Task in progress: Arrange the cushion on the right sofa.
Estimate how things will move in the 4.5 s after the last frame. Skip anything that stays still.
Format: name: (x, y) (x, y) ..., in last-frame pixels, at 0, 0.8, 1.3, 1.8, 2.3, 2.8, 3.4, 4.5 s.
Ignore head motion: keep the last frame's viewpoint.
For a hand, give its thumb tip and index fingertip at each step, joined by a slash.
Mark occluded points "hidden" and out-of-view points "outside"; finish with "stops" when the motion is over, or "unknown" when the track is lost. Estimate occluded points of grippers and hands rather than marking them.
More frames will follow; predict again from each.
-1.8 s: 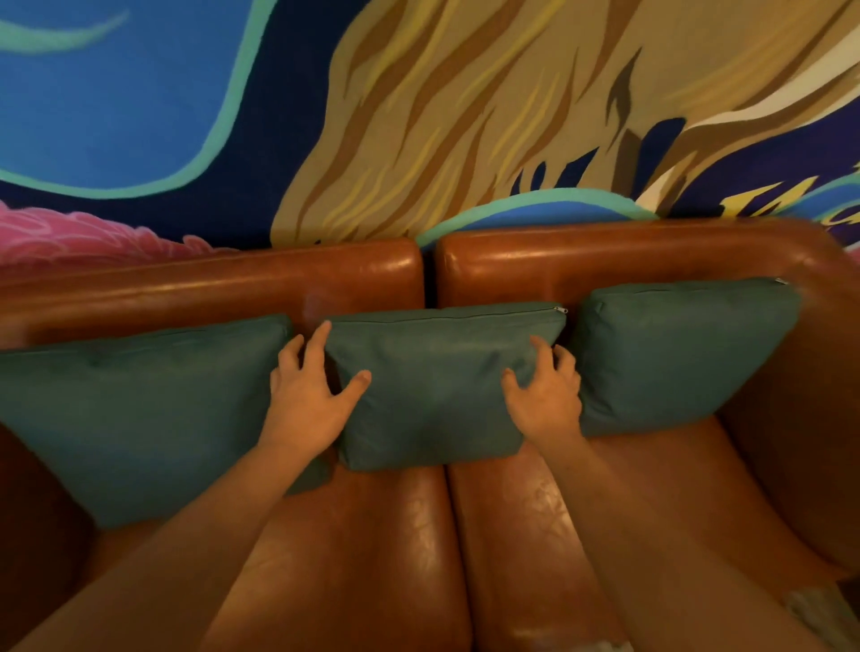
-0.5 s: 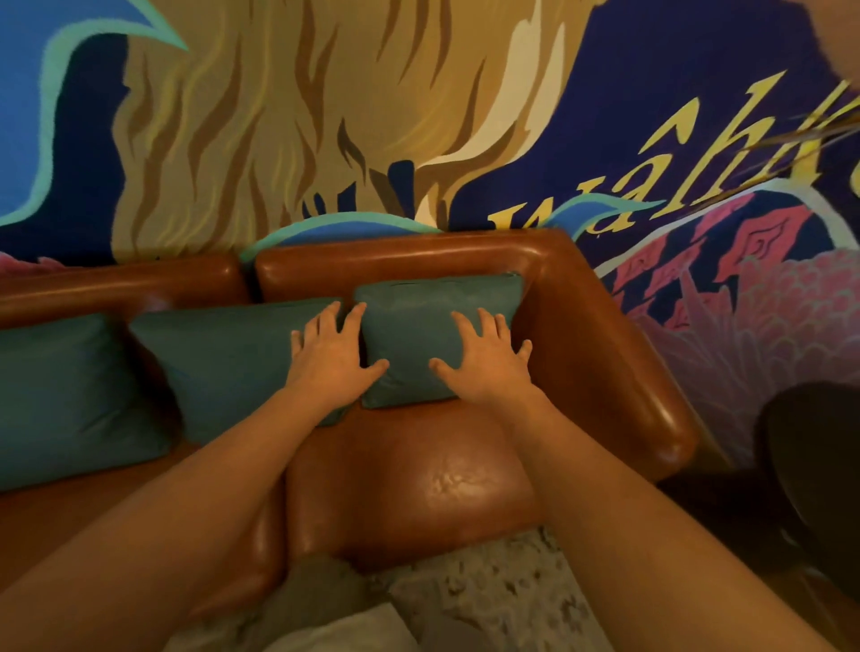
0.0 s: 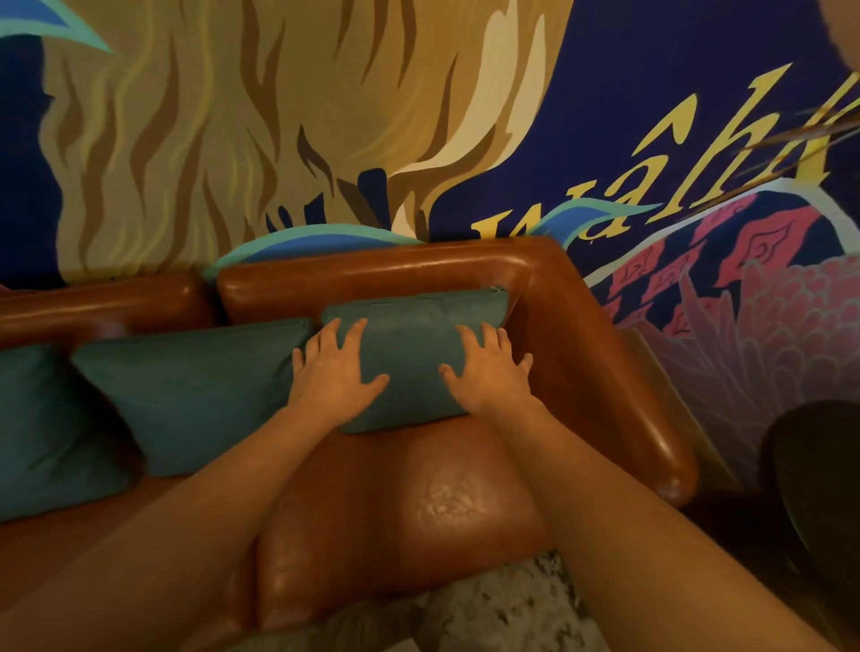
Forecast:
left hand: (390, 372)/(359, 314) (400, 321)/(382, 295) (391, 322)/(377, 306) (366, 319)/(320, 306) (371, 315)/(325, 307) (367, 315)/(326, 304) (370, 317)/(325, 298) (362, 322)/(329, 322)
right hand: (441, 362)/(463, 323) (458, 304)/(465, 284) (456, 311)/(464, 290) (481, 300)/(483, 308) (483, 295)/(485, 308) (480, 294)/(482, 308) (478, 301)/(497, 303) (478, 309)/(478, 314)

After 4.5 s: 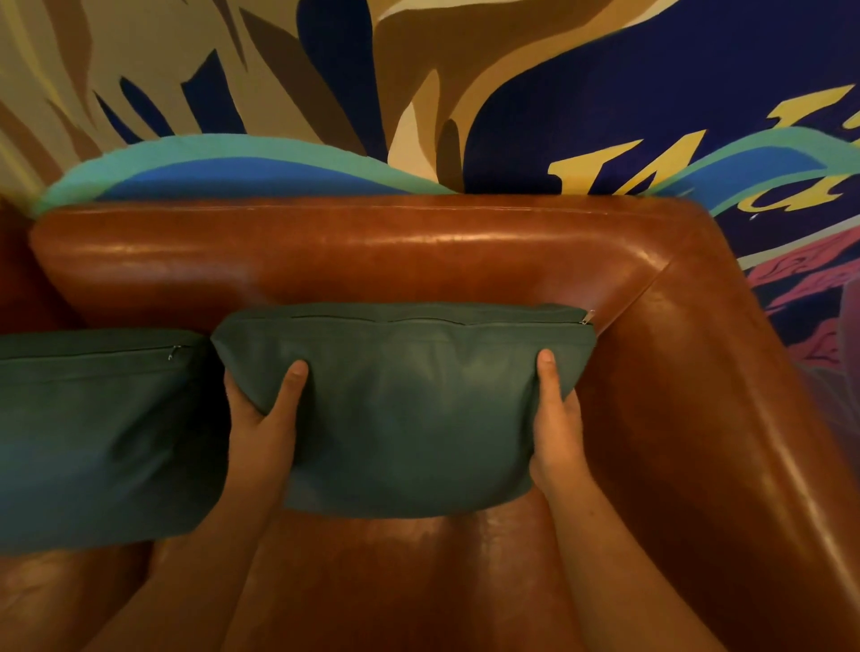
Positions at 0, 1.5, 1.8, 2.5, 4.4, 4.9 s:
left hand: (293, 366)/(240, 344) (347, 453)/(322, 433) (307, 466)/(326, 462) (272, 422)/(232, 413) unknown
right hand: (542, 352)/(539, 352) (468, 469)/(513, 432) (448, 503)/(496, 451) (526, 420)/(561, 411) unknown

